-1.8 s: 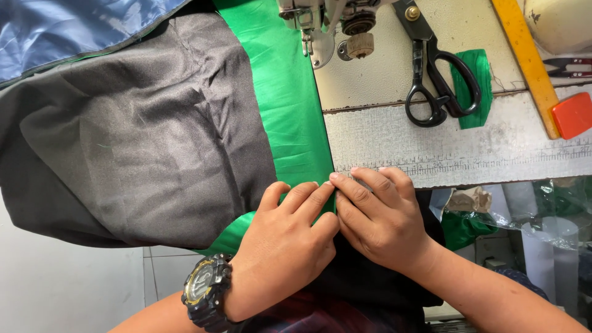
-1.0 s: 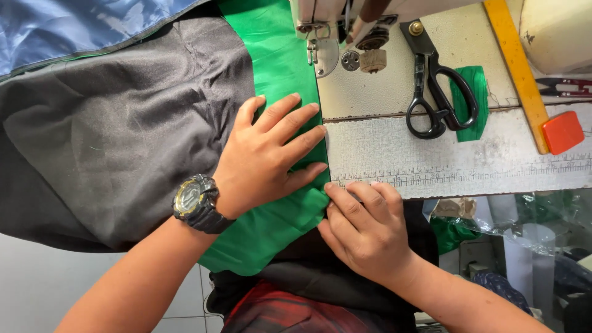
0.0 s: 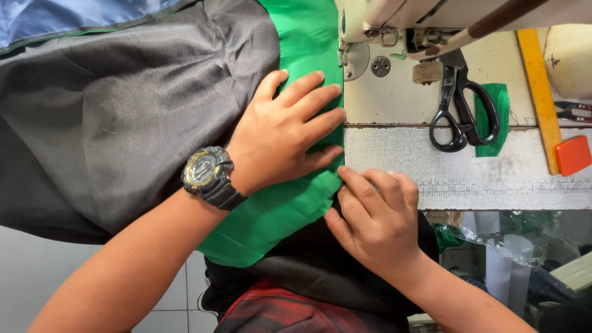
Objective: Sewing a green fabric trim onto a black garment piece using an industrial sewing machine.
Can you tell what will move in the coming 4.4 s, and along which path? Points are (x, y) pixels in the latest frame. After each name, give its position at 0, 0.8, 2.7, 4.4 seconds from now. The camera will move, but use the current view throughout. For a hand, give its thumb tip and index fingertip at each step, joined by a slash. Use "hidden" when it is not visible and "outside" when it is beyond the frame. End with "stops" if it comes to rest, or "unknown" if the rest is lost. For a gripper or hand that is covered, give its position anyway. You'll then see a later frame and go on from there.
black garment piece with green trim and blue lining: (190, 125) (186, 115) (157, 146) (186, 98)
left hand: (341, 147)/(340, 117) (339, 131)/(336, 98) outside outside
right hand: (329, 204)/(340, 195) (329, 185)/(340, 179) (345, 121)/(342, 111) (374, 234)/(388, 200)

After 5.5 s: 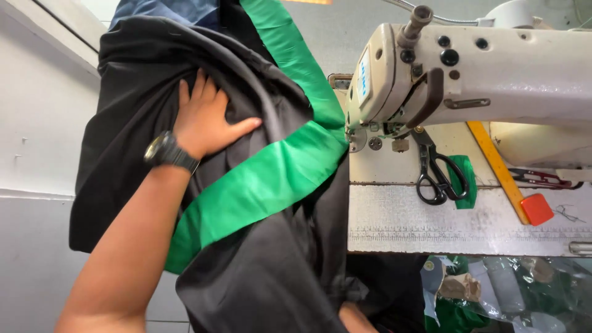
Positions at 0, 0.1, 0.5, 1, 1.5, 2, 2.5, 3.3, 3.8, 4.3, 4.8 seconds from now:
black garment piece with green trim and blue lining: (236, 171) (233, 174) (225, 180) (228, 180) (239, 171) (249, 173) (243, 170) (247, 176) (256, 179) (255, 197) (262, 215)
left hand: (257, 123)/(226, 82) (246, 143)/(213, 99) (191, 173)/(149, 144) (203, 176)/(169, 149) (265, 210)/(229, 165) (277, 220)/(276, 224) (344, 317)/(350, 280) (337, 329)/(317, 317) (356, 234)/(354, 235) (322, 292)/(321, 264) outside/(387, 321)
right hand: (327, 296)/(333, 289) (335, 298)/(340, 294) (365, 282)/(367, 278) (355, 281)/(355, 278) (365, 270)/(370, 252) (355, 261)/(358, 243) (367, 263)/(368, 235) (380, 294)/(385, 270) (366, 295)/(373, 276) (376, 301)/(367, 300) (356, 284)/(332, 302)

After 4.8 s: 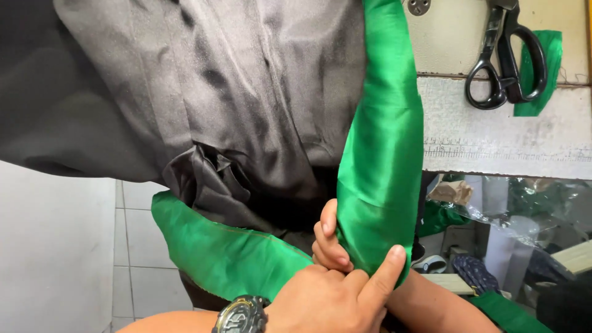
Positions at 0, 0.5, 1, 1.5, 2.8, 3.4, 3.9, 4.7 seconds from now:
black garment piece with green trim and blue lining: (240, 116) (225, 111) (208, 96) (223, 107) (217, 83) (198, 71) (187, 74) (218, 97)
left hand: (379, 302)/(397, 253) (370, 296)/(394, 277) (369, 245)/(358, 207) (343, 225)/(334, 245) (362, 160)/(374, 128) (372, 137)/(367, 100) (354, 121)/(362, 99) (333, 145)/(357, 88)
right hand: (366, 211)/(331, 231) (388, 208)/(363, 193) (391, 215)/(381, 203) (386, 218)/(368, 203) (355, 214)/(344, 192) (365, 206)/(362, 187) (366, 205)/(364, 185) (366, 208)/(360, 191)

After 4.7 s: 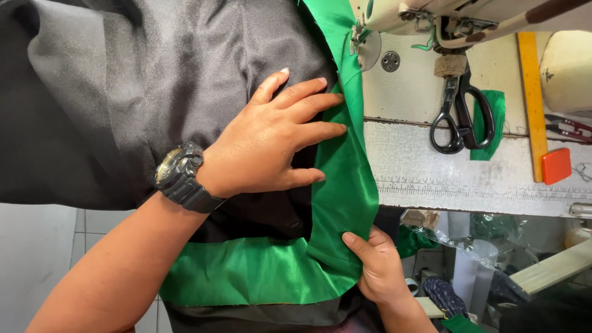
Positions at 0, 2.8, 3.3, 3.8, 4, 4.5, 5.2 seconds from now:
black garment piece with green trim and blue lining: (208, 130) (148, 74) (153, 76) (118, 139) (131, 144) (122, 138) (125, 134)
left hand: (319, 180)/(341, 131) (333, 51)/outside (305, 16)/outside (313, 198)/(287, 123) (315, 195)/(287, 133) (291, 149)/(279, 142) (299, 159)/(285, 161)

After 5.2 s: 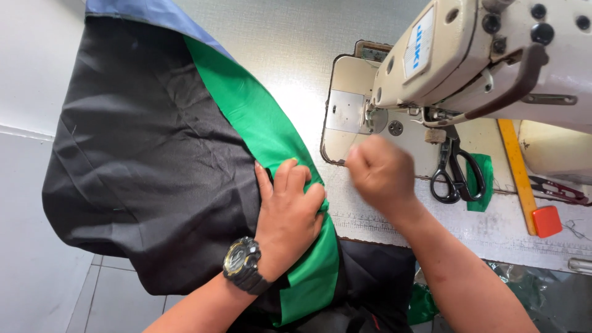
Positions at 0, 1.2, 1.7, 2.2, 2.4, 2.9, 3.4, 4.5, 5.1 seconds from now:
black garment piece with green trim and blue lining: (194, 176) (205, 179) (229, 172) (240, 179) (238, 179) (251, 207) (241, 190) (241, 137) (264, 163)
left hand: (320, 204)/(310, 204) (334, 227)/(326, 230) (344, 226)/(333, 226) (323, 210)/(308, 221) (330, 210)/(320, 217) (192, 126)/(192, 98) unknown
right hand: (353, 151)/(369, 172) (337, 254)/(338, 236) (365, 227)/(369, 211) (401, 221)/(395, 217) (410, 226)/(406, 224) (470, 298)/(457, 286) outside (412, 301)/(409, 293) (416, 293)/(415, 292)

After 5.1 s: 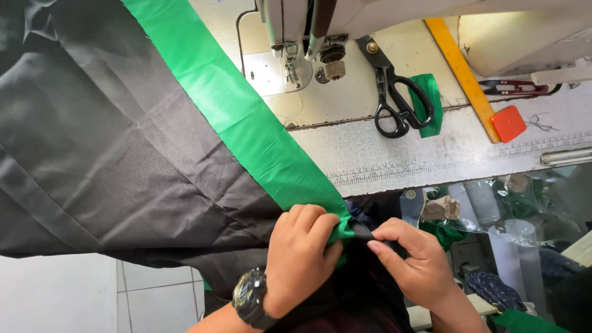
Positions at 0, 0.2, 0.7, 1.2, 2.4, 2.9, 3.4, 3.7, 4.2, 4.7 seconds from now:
black garment piece with green trim and blue lining: (176, 162) (179, 162) (185, 161) (184, 163) (189, 171) (143, 175) (157, 147) (134, 151) (125, 153) (119, 156)
left hand: (340, 243)/(335, 222) (325, 229)/(333, 224) (330, 258)/(326, 239) (322, 236)/(325, 221) (320, 238)/(322, 231) (152, 104)/(78, 88) outside (274, 203)/(255, 162) (294, 206)/(278, 205) (300, 212)/(283, 210)
right hand: (374, 244)/(373, 243) (372, 233)/(370, 232) (349, 229)/(352, 226) (331, 273)/(319, 270) (347, 215)/(347, 219) (351, 249)/(350, 250) (343, 205)/(340, 208) (325, 206)/(325, 208) (301, 192)/(301, 194) (288, 210)/(288, 211)

